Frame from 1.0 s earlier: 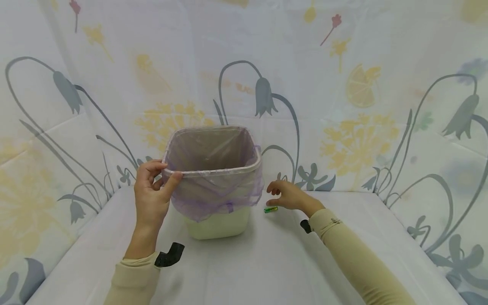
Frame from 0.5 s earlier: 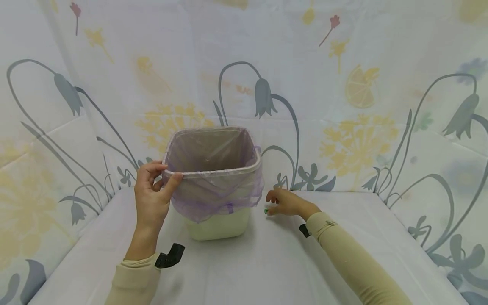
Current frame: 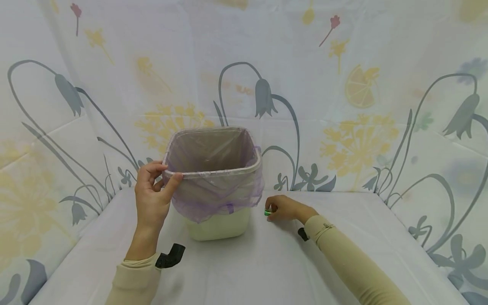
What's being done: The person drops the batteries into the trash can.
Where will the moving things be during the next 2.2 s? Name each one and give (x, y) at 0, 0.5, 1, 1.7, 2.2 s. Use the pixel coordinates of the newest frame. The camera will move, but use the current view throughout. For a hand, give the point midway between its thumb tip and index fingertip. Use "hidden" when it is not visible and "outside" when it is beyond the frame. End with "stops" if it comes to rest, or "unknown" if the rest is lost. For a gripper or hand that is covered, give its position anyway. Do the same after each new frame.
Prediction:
small green battery: (268, 213) (268, 213) (272, 205) (275, 156) (251, 134)
right hand: (269, 215) (269, 216) (272, 207) (275, 159) (251, 138)

